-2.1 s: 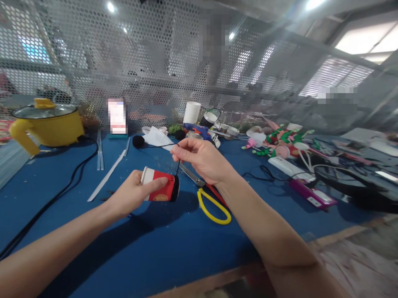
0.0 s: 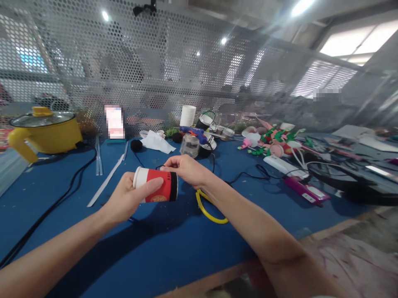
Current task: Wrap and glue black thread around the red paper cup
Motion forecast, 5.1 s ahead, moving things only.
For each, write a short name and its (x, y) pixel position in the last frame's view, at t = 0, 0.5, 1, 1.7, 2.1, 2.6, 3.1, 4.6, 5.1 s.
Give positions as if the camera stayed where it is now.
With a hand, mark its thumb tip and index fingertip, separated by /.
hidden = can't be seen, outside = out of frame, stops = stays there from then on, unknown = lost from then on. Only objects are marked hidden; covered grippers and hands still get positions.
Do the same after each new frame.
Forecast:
red and white paper cup: (156, 185) (156, 185) (158, 177) (157, 181) (161, 181) (158, 184) hidden (145, 169) (145, 168)
blue hot glue gun: (197, 134) (197, 134) (197, 134) (197, 134) (197, 134) (197, 134) (197, 136) (197, 164) (192, 170)
black thread: (171, 175) (172, 176) (175, 172) (167, 180) (170, 180) (164, 186) hidden (149, 166) (150, 165)
left hand: (164, 180)/(157, 190) (165, 177)/(161, 183) (168, 185)/(167, 188) (166, 178)/(168, 180) (169, 188)/(170, 189) (167, 181)/(161, 191) unknown
right hand: (158, 170)/(163, 172) (158, 175)/(163, 176) (174, 158)/(177, 174) (182, 169)/(172, 166) (180, 172)/(166, 170) (187, 164)/(168, 169) (195, 130)/(201, 138) (186, 177)/(189, 180) (184, 185)/(179, 184)

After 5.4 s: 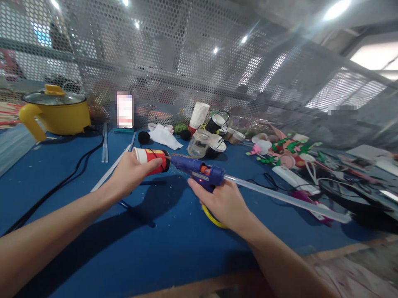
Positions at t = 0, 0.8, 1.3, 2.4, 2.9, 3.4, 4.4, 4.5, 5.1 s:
blue hot glue gun: (200, 171) (199, 174) (199, 175) (197, 178) (194, 178) (197, 177) (202, 172) (201, 173) (196, 177)
right hand: (191, 180)/(188, 180) (191, 182)/(188, 181) (192, 183)/(190, 182) (192, 185)/(188, 186) (190, 189)/(188, 188) (193, 184)/(188, 185) (194, 181)/(191, 182) (193, 182)/(191, 183) (193, 184)/(188, 184)

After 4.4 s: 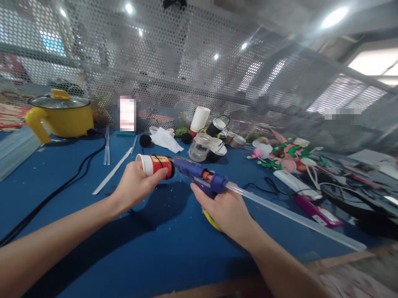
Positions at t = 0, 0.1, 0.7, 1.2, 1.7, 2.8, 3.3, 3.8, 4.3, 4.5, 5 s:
red and white paper cup: (156, 166) (156, 167) (152, 169) (151, 169) (150, 167) (156, 167) (150, 167) (151, 165) (153, 166) (154, 166) (165, 178)
blue hot glue gun: (203, 175) (203, 176) (197, 180) (196, 183) (195, 183) (203, 177) (196, 181) (219, 143) (209, 137) (209, 138) (213, 137)
black thread: (162, 164) (162, 164) (162, 167) (162, 167) (161, 165) (163, 164) (161, 166) (161, 165) (164, 166) (164, 167) (169, 171)
left hand: (168, 170)/(164, 174) (169, 168)/(166, 170) (164, 158)/(163, 162) (160, 157)/(161, 161) (157, 154)/(159, 159) (170, 170)/(169, 171) (160, 155)/(158, 160) (161, 155)/(159, 156) (164, 157)/(161, 160) (166, 156)/(164, 158) (178, 187)/(174, 189)
right hand: (196, 184)/(193, 185) (195, 185)/(193, 186) (194, 187)/(190, 187) (190, 191)/(191, 190) (191, 192)/(190, 193) (198, 185)/(194, 186) (195, 189)/(189, 189) (209, 149)/(212, 156) (203, 134)/(202, 136) (208, 132)/(210, 140) (166, 172)/(169, 172)

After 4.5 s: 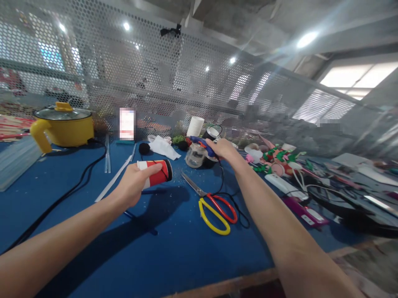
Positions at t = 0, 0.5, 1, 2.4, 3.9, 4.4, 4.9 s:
red and white paper cup: (155, 173) (166, 184) (166, 185) (169, 185) (159, 175) (159, 178) (165, 176)
black thread: (165, 173) (170, 177) (180, 176) (181, 177) (180, 168) (176, 179) (181, 177)
left hand: (166, 164)/(165, 165) (179, 192)/(174, 194) (175, 180)/(171, 185) (179, 185)/(174, 191) (164, 163)/(171, 166) (167, 166)/(171, 170) (177, 180)/(176, 177)
right hand: (204, 140)/(206, 148) (167, 178)/(170, 178) (177, 164)/(177, 160) (177, 166)/(176, 163) (181, 168)/(182, 170) (173, 182)/(180, 180) (181, 173)/(184, 178)

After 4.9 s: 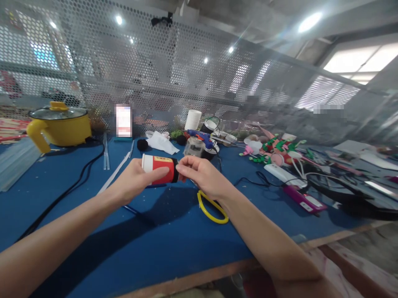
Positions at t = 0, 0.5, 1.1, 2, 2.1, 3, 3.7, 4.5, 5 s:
red and white paper cup: (160, 170) (156, 175) (159, 185) (155, 183) (155, 183) (146, 174) (144, 175) stops
blue hot glue gun: (203, 138) (203, 138) (203, 138) (202, 138) (202, 137) (192, 170) (188, 176) (183, 182) (181, 186)
black thread: (176, 171) (172, 180) (168, 186) (162, 184) (162, 184) (153, 174) stops
left hand: (172, 173)/(172, 170) (163, 157)/(166, 167) (167, 178)/(167, 186) (160, 182)/(159, 187) (160, 181)/(159, 186) (154, 171)/(144, 183) (152, 170)/(137, 184) (151, 169)/(141, 183) (150, 169)/(138, 183)
right hand: (176, 166)/(179, 171) (172, 184)/(177, 187) (176, 175)/(160, 174) (199, 139)/(199, 140) (200, 138)/(200, 139) (183, 183)/(188, 189) unknown

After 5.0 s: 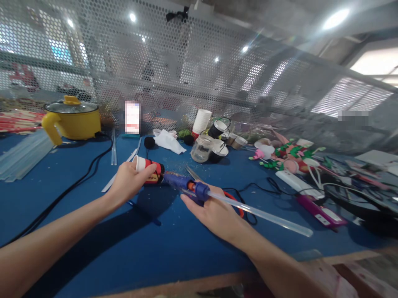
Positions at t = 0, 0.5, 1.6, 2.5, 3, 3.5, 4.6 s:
blue hot glue gun: (188, 186) (187, 187) (197, 179) (197, 178) (196, 180) (190, 185) (197, 177)
left hand: (157, 166)/(144, 179) (155, 165)/(141, 178) (158, 171)/(152, 181) (158, 174)/(152, 184) (158, 171)/(152, 181) (157, 167)/(145, 178) (160, 173)/(144, 186)
right hand: (185, 195)/(186, 197) (184, 197)/(184, 197) (189, 190)/(190, 196) (189, 188)/(194, 199) (187, 191)/(192, 200) (185, 195)/(187, 200) (188, 187)/(194, 199)

